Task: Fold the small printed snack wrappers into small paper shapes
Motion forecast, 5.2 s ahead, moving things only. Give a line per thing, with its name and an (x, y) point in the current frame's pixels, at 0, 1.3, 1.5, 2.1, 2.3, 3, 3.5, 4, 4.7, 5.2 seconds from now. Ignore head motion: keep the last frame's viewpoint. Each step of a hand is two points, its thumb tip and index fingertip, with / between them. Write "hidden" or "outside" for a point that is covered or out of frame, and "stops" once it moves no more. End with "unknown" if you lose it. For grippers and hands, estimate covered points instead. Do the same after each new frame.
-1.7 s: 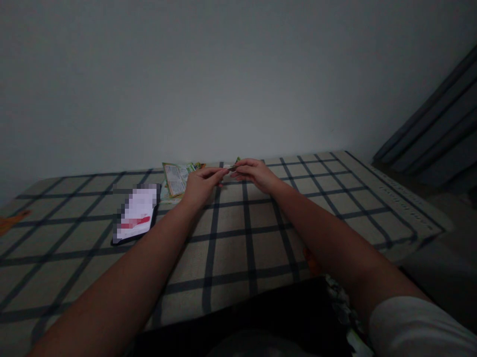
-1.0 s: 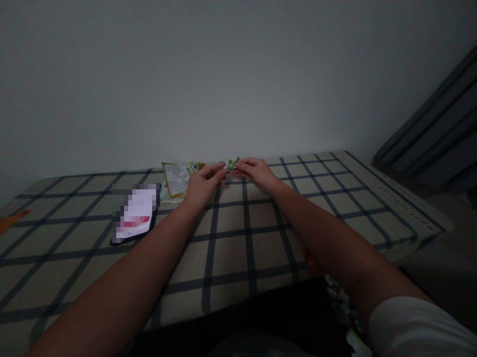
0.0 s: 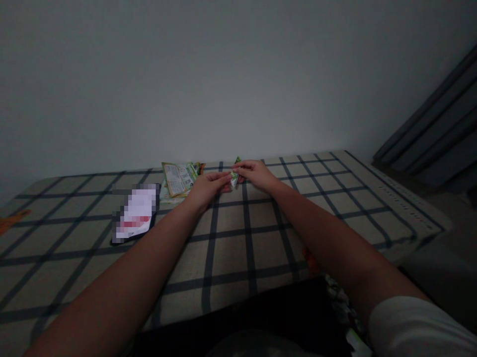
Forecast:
green and white folded wrapper: (234, 178) (233, 175) (233, 176) (231, 177) (231, 180) (222, 178) (221, 178) (225, 170) (226, 169) (230, 172)
left hand: (235, 177)/(233, 175) (230, 176)/(227, 174) (232, 177)/(227, 176) (231, 174)/(225, 177) (234, 174)/(229, 181) (221, 166)/(221, 173) (218, 165)/(220, 170) (228, 168)/(227, 180) stops
right hand: (233, 171)/(231, 170) (230, 174)/(233, 175) (231, 173)/(234, 176) (230, 176)/(232, 178) (231, 180)/(235, 183) (226, 179)/(234, 186) (225, 180)/(232, 186) (228, 173)/(234, 182) (227, 170)/(238, 184) (229, 172)/(238, 183)

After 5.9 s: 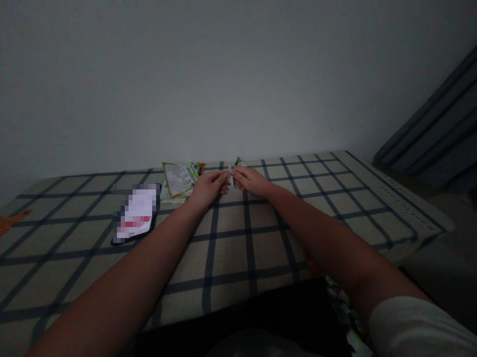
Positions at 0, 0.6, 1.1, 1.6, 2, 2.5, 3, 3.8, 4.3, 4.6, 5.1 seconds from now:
left hand: (233, 174)/(232, 177) (237, 180)/(234, 169) (237, 179)/(235, 171) (238, 180)/(235, 174) (231, 177)/(231, 169) (227, 172)/(216, 159) (235, 182)/(220, 158) (234, 177)/(232, 181) (237, 176)/(232, 184) (238, 178)/(231, 188) (239, 178)/(232, 188)
right hand: (230, 173)/(236, 183) (231, 173)/(232, 174) (231, 175)/(232, 178) (231, 176)/(232, 177) (232, 174)/(227, 169) (234, 175)/(228, 174) (230, 175)/(230, 172) (229, 176)/(231, 175) (231, 174)/(234, 173) (231, 172)/(237, 180) (230, 171)/(237, 182)

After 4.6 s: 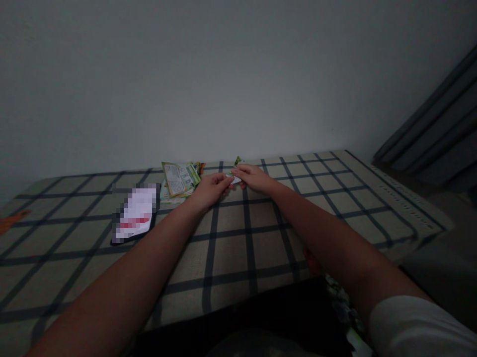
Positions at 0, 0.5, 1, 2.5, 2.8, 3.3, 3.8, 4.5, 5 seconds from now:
left hand: (238, 178)/(230, 187) (238, 178)/(231, 188) (239, 180)/(236, 189) (237, 180)/(236, 181) (236, 181)/(233, 183) (234, 176)/(233, 182) (238, 181)/(236, 184) (233, 175)/(230, 182) (233, 173)/(231, 174)

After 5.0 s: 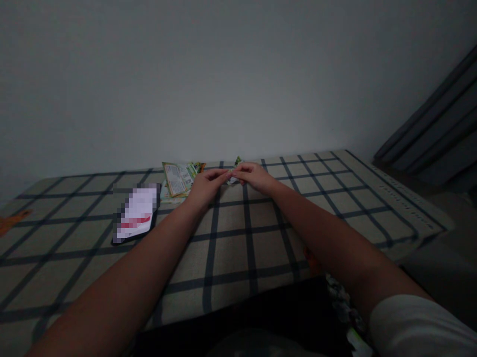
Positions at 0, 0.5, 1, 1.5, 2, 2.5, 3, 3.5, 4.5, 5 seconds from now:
green and white folded wrapper: (233, 178) (230, 170) (230, 164) (232, 173) stops
left hand: (234, 173)/(232, 174) (225, 166)/(221, 169) (222, 163)/(214, 167) (238, 176)/(235, 177) (237, 174)/(234, 177) (238, 176)/(233, 180) (239, 178)/(233, 180) (237, 174)/(234, 181) stops
right hand: (229, 174)/(234, 177) (234, 162)/(237, 165) (237, 154)/(241, 159) (234, 165)/(237, 167) (228, 167)/(234, 174) (231, 164)/(240, 173) (230, 163)/(240, 173) (229, 169)/(234, 175) (230, 175)/(235, 179) (228, 172)/(238, 179)

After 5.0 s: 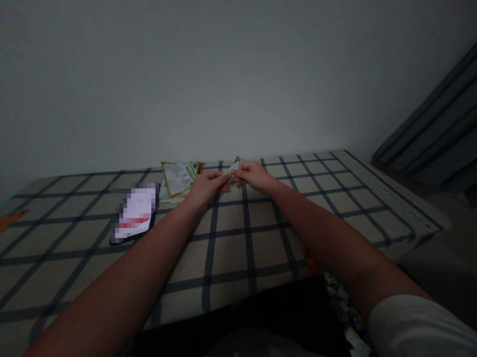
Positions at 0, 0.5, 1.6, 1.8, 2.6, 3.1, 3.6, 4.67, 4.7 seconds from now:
green and white folded wrapper: (233, 171) (231, 171) (235, 166) (235, 165) (231, 179) (231, 181) (225, 180) (250, 160) (250, 160)
left hand: (235, 174)/(230, 181) (236, 176)/(230, 180) (230, 170)/(236, 176) (233, 175)/(235, 176) (230, 178)/(232, 179) (228, 181)/(226, 188) (225, 182)/(224, 180) (228, 175)/(229, 171) (229, 175)/(229, 171)
right hand: (228, 172)/(238, 178) (229, 174)/(237, 178) (236, 162)/(239, 168) (236, 162)/(238, 170) (231, 177)/(227, 178) (233, 180)/(233, 183) (229, 177)/(230, 177) (251, 164)/(251, 166) (251, 165)/(250, 166)

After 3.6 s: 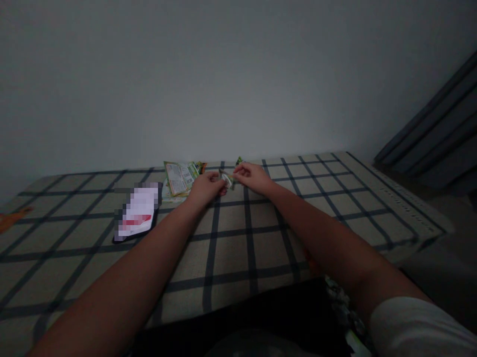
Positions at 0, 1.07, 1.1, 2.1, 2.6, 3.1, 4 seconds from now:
green and white folded wrapper: (227, 180) (252, 161) (252, 161) (249, 163) (249, 163) (249, 163) hidden
green and white printed wrapper with yellow border: (182, 178) (182, 178) (182, 178) (182, 178) (180, 175) (207, 173) (226, 173)
left hand: (227, 182)/(226, 180) (230, 175)/(231, 171) (231, 176)/(231, 171) (223, 180)/(227, 174) (207, 182)/(206, 170) (208, 174)/(215, 166) (220, 166)/(215, 157)
right hand: (231, 178)/(232, 177) (253, 164)/(253, 167) (253, 165)/(252, 167) (247, 167)/(248, 166) (233, 183)/(233, 184) (232, 183)/(231, 185) (230, 172)/(232, 169)

